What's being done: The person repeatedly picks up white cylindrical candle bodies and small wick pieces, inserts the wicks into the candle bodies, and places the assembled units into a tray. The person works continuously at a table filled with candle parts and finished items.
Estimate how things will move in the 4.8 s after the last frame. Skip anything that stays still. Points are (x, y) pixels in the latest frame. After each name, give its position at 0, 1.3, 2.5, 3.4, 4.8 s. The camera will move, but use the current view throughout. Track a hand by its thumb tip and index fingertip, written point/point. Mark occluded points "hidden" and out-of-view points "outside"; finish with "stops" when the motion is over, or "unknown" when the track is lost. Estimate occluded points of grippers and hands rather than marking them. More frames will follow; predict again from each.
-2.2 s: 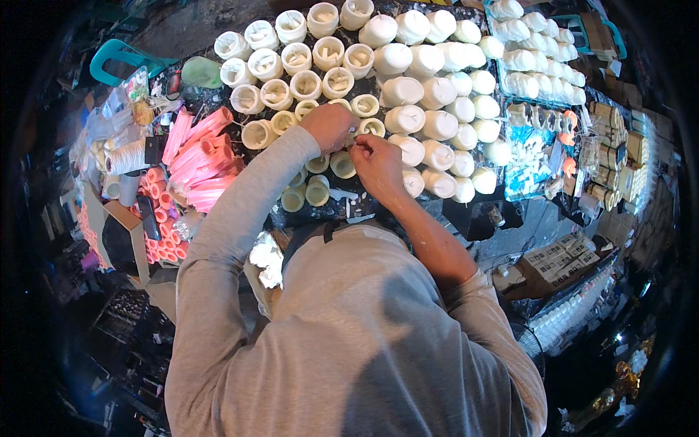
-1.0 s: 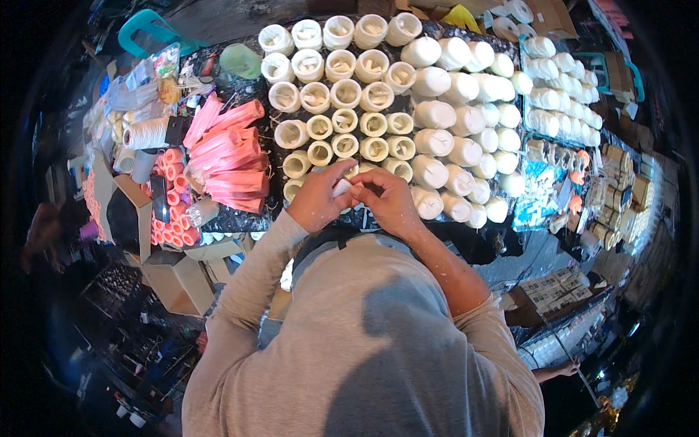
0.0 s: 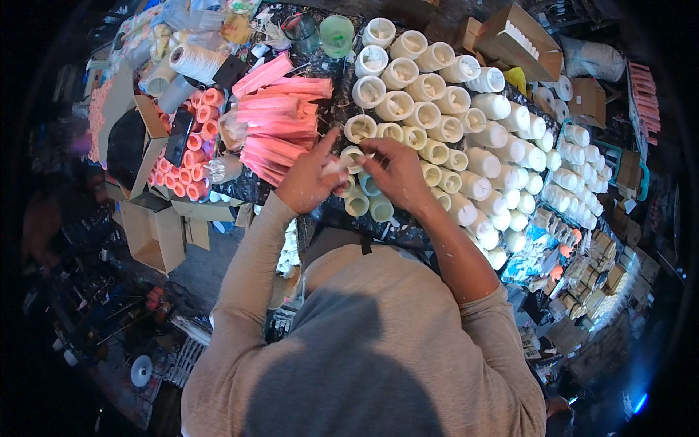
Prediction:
small white wax chunk: (332, 168) (355, 182) hidden hidden hidden
thin white wax stick: hidden hidden (380, 221) (395, 251) (393, 225)
left hand: (341, 174)/(338, 133) (354, 155)/(349, 135) (340, 196)/(338, 184) (391, 249)/(394, 241) (386, 221)/(387, 208)
right hand: (365, 159)/(365, 145) (354, 188)/(357, 174) (383, 223)/(390, 216) (400, 252)/(396, 241) (394, 231)/(391, 217)

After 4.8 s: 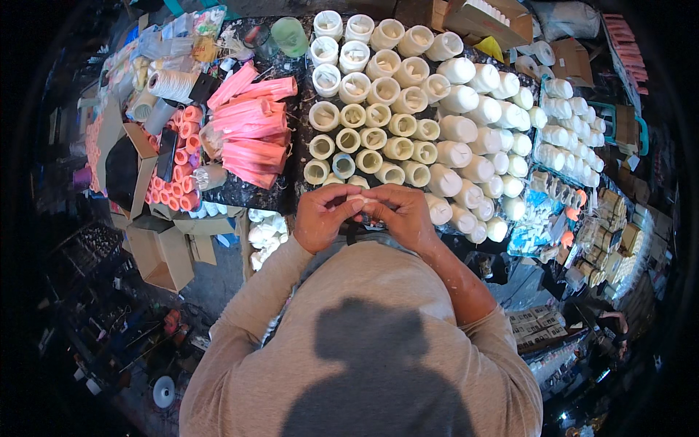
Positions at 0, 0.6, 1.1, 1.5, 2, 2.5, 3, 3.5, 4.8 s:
thin white wax stick: (362, 199) (383, 184) (385, 158) (356, 146) hidden hidden hidden hidden hidden
left hand: (358, 198)/(359, 185) (350, 140)/(340, 149) (342, 150)/(341, 143) (335, 151)/(334, 146) (340, 148)/(342, 142) (326, 137)/(327, 135) (359, 175)/(354, 165) (386, 205)/(382, 196) (406, 233)/(405, 224)
right hand: (367, 206)/(363, 193) (391, 191)/(391, 179) (387, 165)/(387, 157) (359, 153)/(358, 141) (375, 171)/(377, 158) (483, 237)/(487, 232) (522, 230)/(529, 232) (528, 226)/(533, 228) (528, 214)/(537, 215)

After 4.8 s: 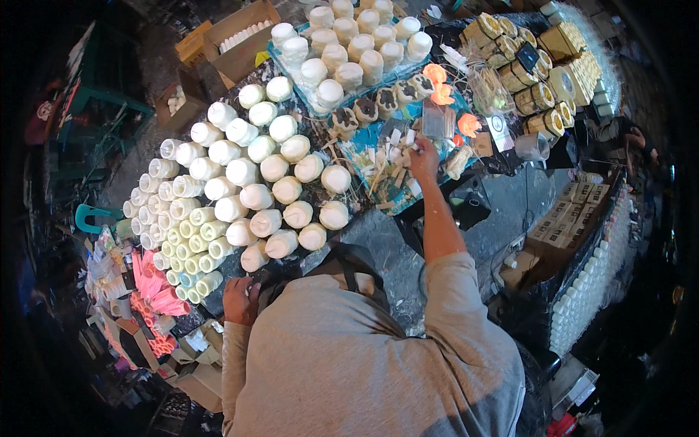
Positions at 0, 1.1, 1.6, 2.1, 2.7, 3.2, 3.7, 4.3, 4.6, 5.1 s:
handful of white wax pieces: hidden (406, 162) (385, 169) (391, 162) (377, 192) (295, 249) (279, 276) (314, 302) (347, 325) (372, 261)
left hand: (257, 288)/(250, 282) (265, 283)/(259, 276) (267, 277)/(263, 270) (267, 275)/(262, 267) (297, 256)/(293, 241) (286, 253)/(288, 242) (265, 275)/(266, 272) (310, 304)/(306, 291) (317, 322)/(317, 317) (304, 319)/(305, 313)
right hand: (402, 151)/(414, 140) (405, 163)/(406, 157) (390, 176)/(388, 166) (389, 163)/(392, 162) (378, 191)/(377, 182) (292, 253)/(288, 245) (274, 273)/(269, 270) (313, 306)/(309, 302) (337, 321)/(332, 313) (370, 260)/(368, 265)

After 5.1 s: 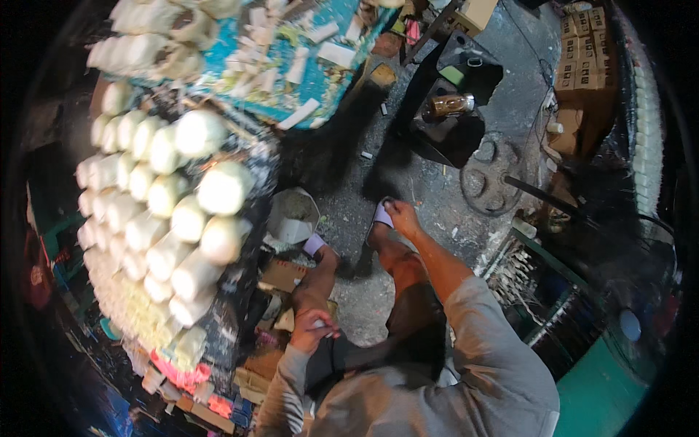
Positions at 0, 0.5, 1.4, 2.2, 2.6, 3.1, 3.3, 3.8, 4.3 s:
handful of white wax pieces: (389, 204) hidden hidden hidden hidden hidden hidden (293, 314) (208, 342)
left hand: (326, 329)/(324, 321) (266, 311)/(269, 305) (262, 293)/(268, 294) (306, 297)/(305, 287) (331, 288)/(328, 282) (276, 321)/(278, 320) (276, 322)/(277, 322) (274, 307)/(272, 303) (212, 351)/(208, 338)
right hand: (385, 205)/(387, 211) (364, 155)/(366, 160) (383, 110)/(389, 110) (319, 284)/(319, 281) (326, 297)/(325, 284) (593, 41)/(600, 44) (589, 20)/(598, 16) (297, 327)/(289, 302) (208, 349)/(216, 341)

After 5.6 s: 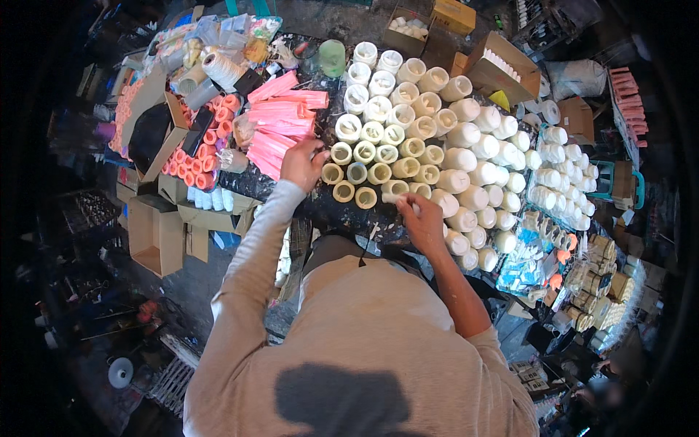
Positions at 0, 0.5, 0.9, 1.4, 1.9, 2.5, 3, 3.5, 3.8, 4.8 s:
handful of white wax pieces: (393, 199) (348, 156) (380, 189) (371, 183) (347, 155) (370, 181) (356, 155) (367, 170) (340, 152) (347, 199)
left hand: (325, 151)/(319, 148) (338, 162)/(338, 156) (335, 160)/(334, 150) (332, 155)/(332, 144) (335, 153)/(336, 141) (336, 160)/(336, 147) (336, 159)/(335, 147) (334, 157)/(333, 143) (335, 159)/(335, 146) (347, 175)/(347, 165)
right hand: (400, 201)/(402, 197) (346, 157)/(354, 155) (376, 168)/(376, 165) (372, 165)/(368, 169) (344, 157)/(348, 150) (370, 163)/(370, 161) (354, 158)/(358, 149) (360, 171)/(362, 165) (348, 160)/(345, 151) (349, 200)/(349, 194)

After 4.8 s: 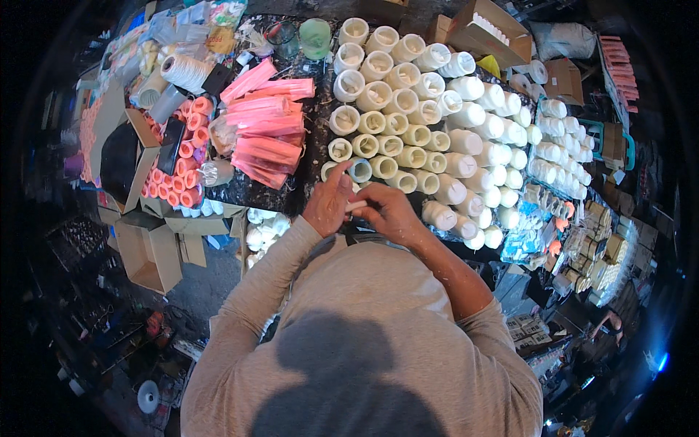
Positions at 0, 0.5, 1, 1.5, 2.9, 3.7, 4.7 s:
handful of white wax pieces: (356, 205) (388, 178) (383, 171) (382, 173) (370, 153) hidden (373, 162)
left hand: (354, 181)/(349, 163) (354, 149)/(357, 144) (347, 144)/(349, 138) (354, 144)/(351, 138) (364, 138)/(358, 135) (363, 139)/(357, 136) (348, 146)/(345, 144)
right hand: (359, 207)/(357, 199) (390, 183)/(393, 177) (384, 179)/(387, 169) (384, 179)/(385, 172) (366, 157)/(368, 159) (358, 171)/(362, 169) (370, 170)/(375, 162)

